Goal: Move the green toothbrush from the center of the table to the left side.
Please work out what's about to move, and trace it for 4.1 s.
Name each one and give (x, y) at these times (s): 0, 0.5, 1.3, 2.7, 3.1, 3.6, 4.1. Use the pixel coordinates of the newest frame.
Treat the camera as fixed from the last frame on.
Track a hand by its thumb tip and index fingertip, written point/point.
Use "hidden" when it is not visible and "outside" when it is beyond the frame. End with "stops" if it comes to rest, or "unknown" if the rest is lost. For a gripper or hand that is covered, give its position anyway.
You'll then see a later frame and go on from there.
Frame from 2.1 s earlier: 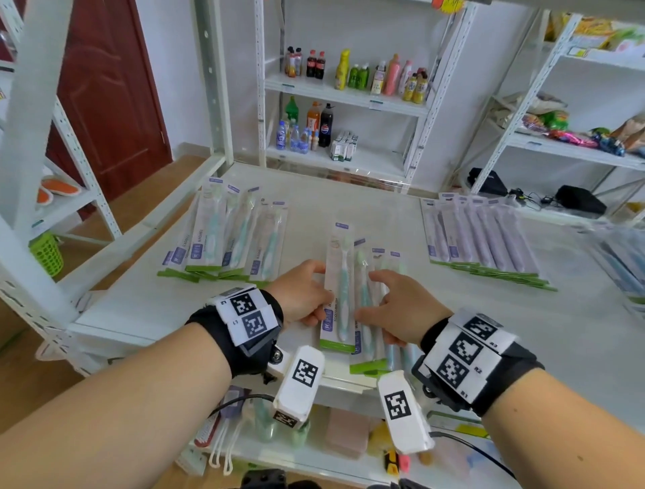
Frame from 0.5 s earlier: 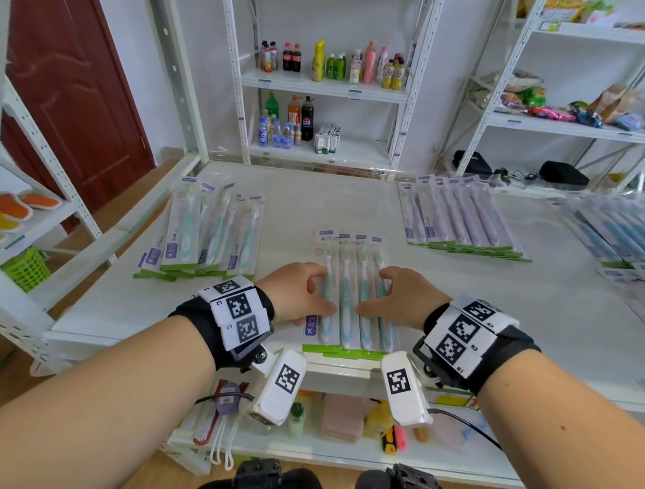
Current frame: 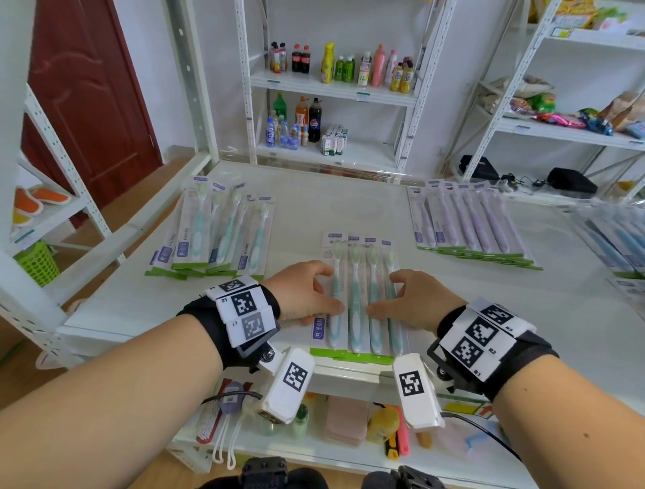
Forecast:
green toothbrush pack: (228, 230) (228, 230) (228, 230) (288, 222) (315, 254) (315, 282) (316, 288)
green toothbrush pack: (195, 224) (195, 224) (167, 208) (200, 205) (255, 221) (285, 264) (292, 273)
left hand: (345, 304)/(335, 269) (229, 236)/(232, 225) (198, 232)/(176, 219) (200, 216)/(199, 230) (249, 238)/(246, 239) (273, 275)/(280, 263) (281, 281)/(281, 262)
right hand: (364, 306)/(389, 273) (308, 251)/(326, 232) (220, 232)/(244, 232) (298, 233)/(299, 235) (325, 263)/(329, 262) (325, 287)/(329, 283) (324, 291)/(328, 263)

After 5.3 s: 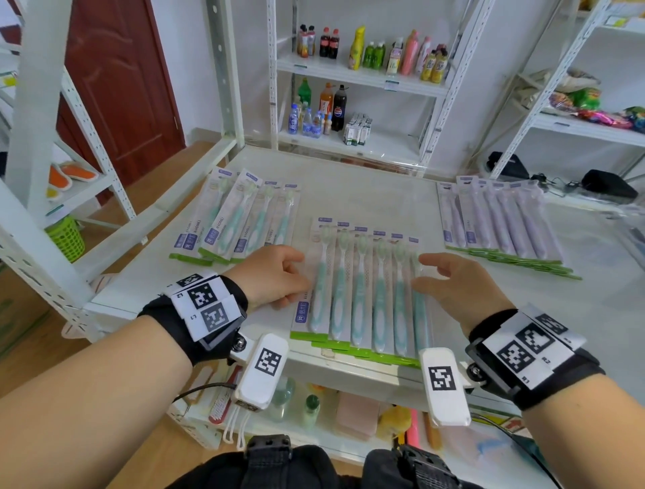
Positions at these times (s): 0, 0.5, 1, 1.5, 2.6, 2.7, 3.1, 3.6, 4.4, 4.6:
green toothbrush pack: (231, 215) (231, 215) (231, 215) (231, 215) (181, 202) (178, 205) (162, 207) (176, 208) (277, 244) (291, 257)
green toothbrush pack: (283, 217) (283, 217) (283, 217) (283, 217) (280, 218) (279, 219) (272, 222) (289, 207) (416, 236) (438, 246)
left hand: (304, 284)/(307, 255) (344, 308)/(343, 259) (346, 306)/(347, 261) (248, 228)/(242, 209) (212, 233)/(211, 240) (207, 237)/(209, 241) (196, 240)/(195, 239) (196, 241)/(200, 240) (259, 271)/(265, 269) (273, 284)/(283, 282)
right hand: (410, 277)/(416, 253) (402, 300)/(412, 267) (406, 300)/(415, 269) (388, 267)/(395, 238) (263, 247)/(285, 243) (256, 250)/(284, 243) (251, 251)/(289, 249) (278, 231)/(297, 235) (425, 253)/(417, 260) (447, 273)/(437, 278)

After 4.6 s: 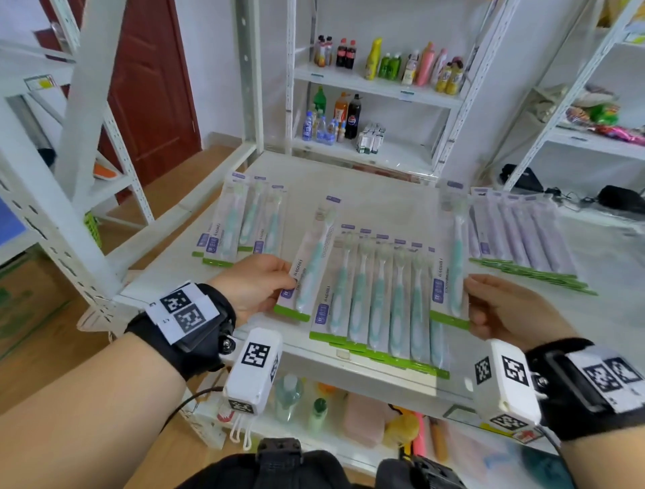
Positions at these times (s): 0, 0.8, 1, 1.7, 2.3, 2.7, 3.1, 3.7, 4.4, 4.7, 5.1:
green toothbrush pack: (311, 259) (323, 275) (323, 277) (323, 278) (323, 279) (308, 312) stops
green toothbrush pack: (453, 255) (445, 290) (446, 291) (440, 294) (447, 292) (458, 293) (452, 291) (452, 305) (450, 303) (425, 317) (425, 317)
left hand: (291, 285)/(301, 284) (305, 297)/(306, 290) (307, 299)/(304, 290) (313, 300)/(311, 276) (322, 281)/(315, 257) (422, 283)/(423, 289) (407, 288)/(410, 289) (414, 298)/(412, 299) (392, 278)/(394, 277) (295, 233)/(293, 229) (235, 231)/(214, 219)
right hand: (461, 282)/(452, 286) (450, 314)/(446, 316) (450, 315)/(443, 314) (445, 316)/(439, 317) (446, 316)/(441, 315) (444, 314)/(447, 316) (443, 306)/(443, 301) (431, 306)/(437, 292) (443, 301)/(446, 289) (426, 248)/(426, 245) (324, 216)/(328, 218)

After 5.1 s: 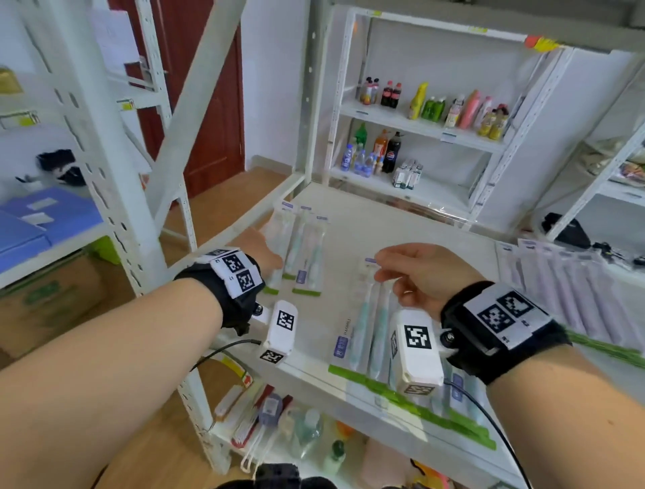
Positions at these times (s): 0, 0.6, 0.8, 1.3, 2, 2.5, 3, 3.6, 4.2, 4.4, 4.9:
green toothbrush pack: (279, 237) (268, 221) (270, 203) (249, 198) (249, 204) (241, 203) (244, 203) (323, 235) (449, 320) (459, 332) (461, 346)
green toothbrush pack: (312, 256) (312, 256) (312, 256) (311, 246) (311, 249) (317, 245) (316, 238) (406, 217) (519, 304) (526, 320) (512, 327)
left hand: (280, 259)/(261, 244) (269, 246)/(259, 242) (268, 238)/(270, 234) (257, 233)/(268, 233) (257, 237)/(267, 237) (250, 240)/(260, 238) (253, 239)/(265, 234) (318, 257)/(324, 255) (425, 343)/(431, 338) (435, 353)/(442, 348) (437, 361)/(441, 356)
right hand: (373, 257)/(375, 258) (319, 266)/(329, 267) (308, 264)/(326, 266) (285, 280)/(317, 277) (292, 281)/(319, 281) (312, 264)/(325, 256) (309, 264)/(324, 262) (398, 240)/(400, 240) (507, 335)/(510, 338) (516, 352)/(516, 355) (505, 358)/(507, 364)

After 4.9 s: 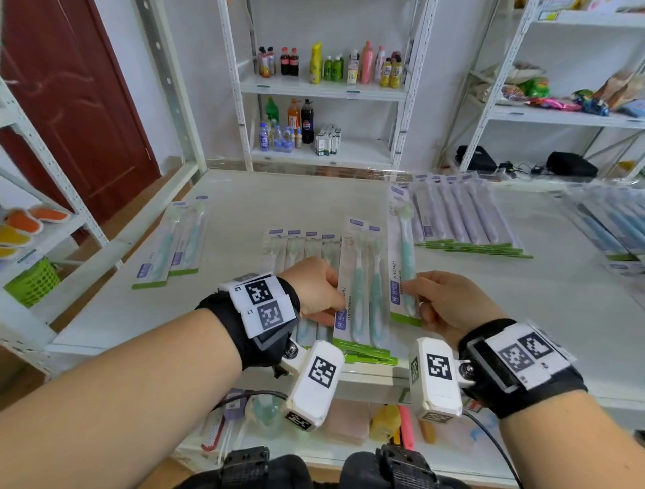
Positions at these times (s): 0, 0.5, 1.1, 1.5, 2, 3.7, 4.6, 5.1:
green toothbrush pack: (354, 285) (352, 288) (348, 306) stops
green toothbrush pack: (403, 255) (388, 257) (347, 252) (335, 276) (334, 279) hidden (325, 312) (325, 312)
green toothbrush pack: (162, 245) (162, 245) (162, 245) (162, 245) (162, 245) (165, 224) (157, 209) (152, 200)
green toothbrush pack: (190, 236) (190, 236) (190, 236) (190, 236) (190, 236) (190, 236) (190, 236) (204, 236)
left hand: (343, 306)/(347, 300) (341, 305)/(339, 278) (333, 254)/(334, 253) (323, 278)/(324, 278) (324, 280)/(326, 277) (176, 249)/(153, 254) unknown
right hand: (399, 284)/(401, 289) (388, 286)/(389, 288) (368, 277)/(370, 273) (377, 270)/(381, 251) (373, 271)/(372, 253) (262, 211)/(259, 200) (222, 240)/(223, 234) (183, 255)/(214, 253)

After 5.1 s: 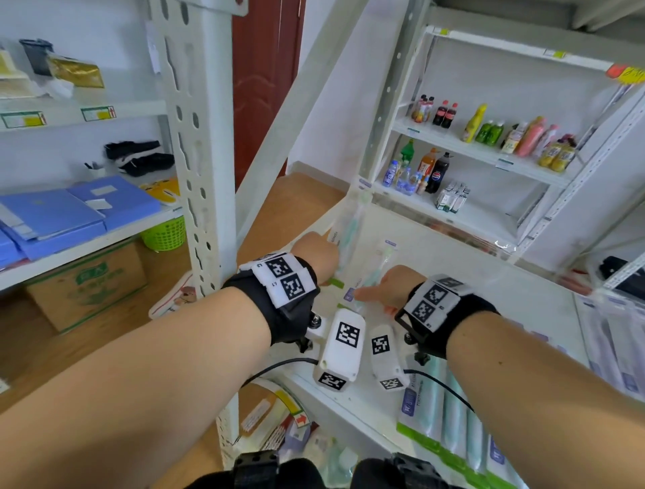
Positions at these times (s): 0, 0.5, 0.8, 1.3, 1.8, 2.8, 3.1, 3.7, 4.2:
green toothbrush pack: (348, 230) (334, 221) (339, 222) (360, 243) (452, 294) (502, 391) (502, 393) (479, 417) (498, 397)
green toothbrush pack: (369, 277) (361, 268) (361, 268) (396, 252) (507, 273) (591, 368) (579, 375) (536, 383) (486, 357)
left hand: (331, 247)/(330, 252) (316, 240)/(318, 248) (321, 240)/(322, 246) (339, 256)/(348, 254) (428, 312)/(439, 312) (473, 408)/(476, 400) (481, 408)/(479, 397) (472, 384)/(464, 393) (459, 348)/(466, 350)
right hand: (349, 289)/(378, 301) (348, 296)/(379, 296) (350, 293)/(378, 297) (388, 277)/(402, 286) (497, 306)/(504, 300) (571, 403)/(574, 387) (560, 411)/(565, 396) (521, 417)/(526, 400) (526, 399)/(528, 381)

